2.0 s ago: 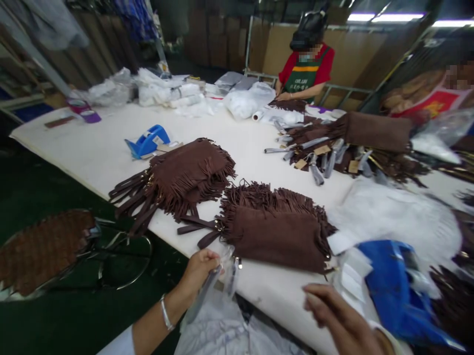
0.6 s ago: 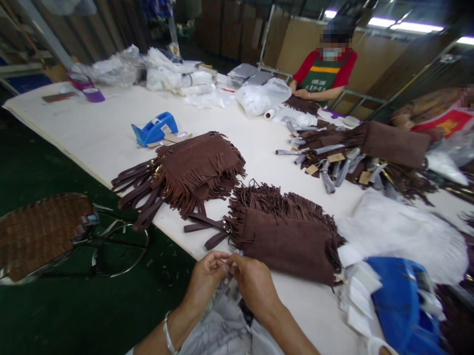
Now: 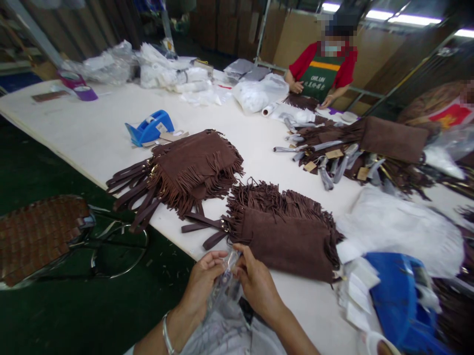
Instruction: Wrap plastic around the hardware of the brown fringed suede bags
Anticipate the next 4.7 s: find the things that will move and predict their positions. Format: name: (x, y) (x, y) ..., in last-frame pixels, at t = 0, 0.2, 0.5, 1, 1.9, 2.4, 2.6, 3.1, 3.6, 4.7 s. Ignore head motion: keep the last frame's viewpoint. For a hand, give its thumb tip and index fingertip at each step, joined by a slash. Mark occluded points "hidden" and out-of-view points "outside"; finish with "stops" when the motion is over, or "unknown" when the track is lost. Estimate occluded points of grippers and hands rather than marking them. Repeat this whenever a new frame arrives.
long clear plastic sleeve: (224, 281) (224, 284) (226, 284) (225, 297) (229, 298) (230, 300) (230, 299) (231, 301) (225, 300) (225, 300)
left hand: (228, 264)/(227, 256) (229, 265)/(227, 256) (229, 266)/(226, 256) (231, 270)/(232, 261) (231, 266)/(228, 266) (233, 270)/(234, 273) (234, 272)/(234, 274) (238, 271)/(236, 279) (237, 271)/(236, 281) (237, 271)/(233, 282)
right hand: (241, 272)/(234, 250) (243, 271)/(231, 254) (243, 271)/(230, 255) (242, 270)/(234, 258) (238, 265)/(239, 258) (238, 265)/(242, 260) (239, 266)/(241, 261) (241, 266)/(240, 260) (246, 260)/(245, 261) (242, 277)/(237, 284)

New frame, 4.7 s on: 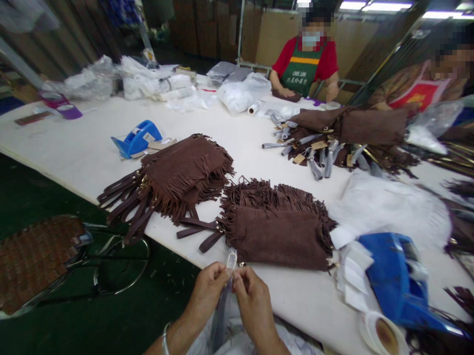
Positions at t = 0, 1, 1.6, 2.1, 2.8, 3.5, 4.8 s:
brown fringed suede bag: (278, 236) (301, 264) (331, 280) (345, 331) hidden hidden hidden
long clear plastic sleeve: (223, 299) (219, 298) (220, 304) (222, 309) (215, 325) (219, 323) hidden
left hand: (232, 269)/(230, 280) (220, 262)/(226, 271) (231, 266)/(231, 276) (221, 255)/(230, 267) (233, 247)/(233, 256) (233, 247)/(233, 257) (252, 237)/(248, 232)
right hand: (237, 274)/(233, 282) (269, 281)/(257, 262) (230, 322)/(225, 318) outside/(209, 348) outside outside unknown

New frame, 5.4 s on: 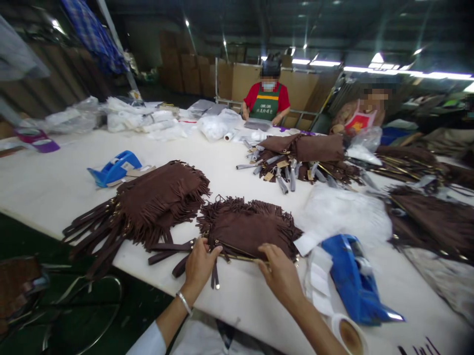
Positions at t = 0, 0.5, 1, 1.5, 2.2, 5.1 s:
brown fringed suede bag: (250, 235) (252, 234) (248, 237) (249, 237) (241, 239) hidden
left hand: (217, 247)/(211, 245) (198, 255)/(198, 248) (196, 261)/(199, 255) (202, 245)/(205, 244) (198, 219)/(201, 218) unknown
right hand: (263, 258)/(262, 252) (253, 247)/(247, 245) (251, 253)/(243, 248) (254, 249)/(247, 244) (259, 237)/(253, 230) (332, 296)/(329, 287)

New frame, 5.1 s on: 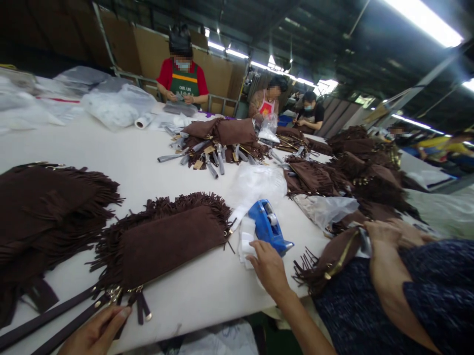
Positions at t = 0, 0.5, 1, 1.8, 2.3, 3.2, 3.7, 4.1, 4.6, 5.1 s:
small clear plastic sleeve: hidden (248, 247) (248, 246) (211, 295) outside outside outside (101, 343) (116, 331) (122, 328)
right hand: (253, 253)/(252, 247) (250, 245)/(254, 251) (253, 250)/(249, 253) (221, 276)/(225, 291) (158, 335)/(166, 347) (106, 310)/(124, 318) (112, 308)/(124, 322) (112, 309)/(129, 320) (127, 308)/(135, 313) (130, 308)/(136, 322)

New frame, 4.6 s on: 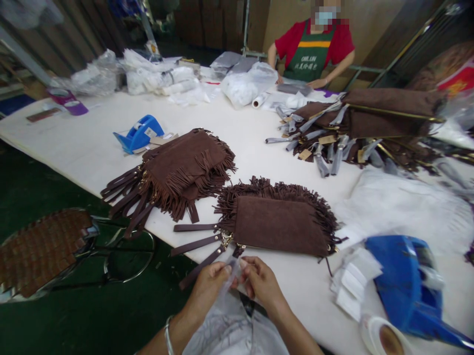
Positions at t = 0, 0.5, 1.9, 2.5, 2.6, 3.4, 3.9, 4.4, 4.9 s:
small clear plastic sleeve: (232, 270) (234, 270) (242, 273) (242, 269) (251, 270) (246, 268) (242, 282) (238, 270) (240, 269)
left hand: (235, 266)/(236, 275) (234, 259)/(238, 261) (247, 246)/(243, 253) (247, 247)/(242, 249) (249, 247)/(244, 250) (246, 266)/(238, 273) (235, 268)/(243, 272) (240, 262)/(240, 271) (242, 255)/(249, 264)
right hand: (242, 260)/(240, 265) (242, 261)/(241, 273) (252, 260)/(251, 269) (254, 259)/(252, 266) (255, 260)/(254, 266) (250, 246)/(248, 258) (248, 249)/(245, 255) stops

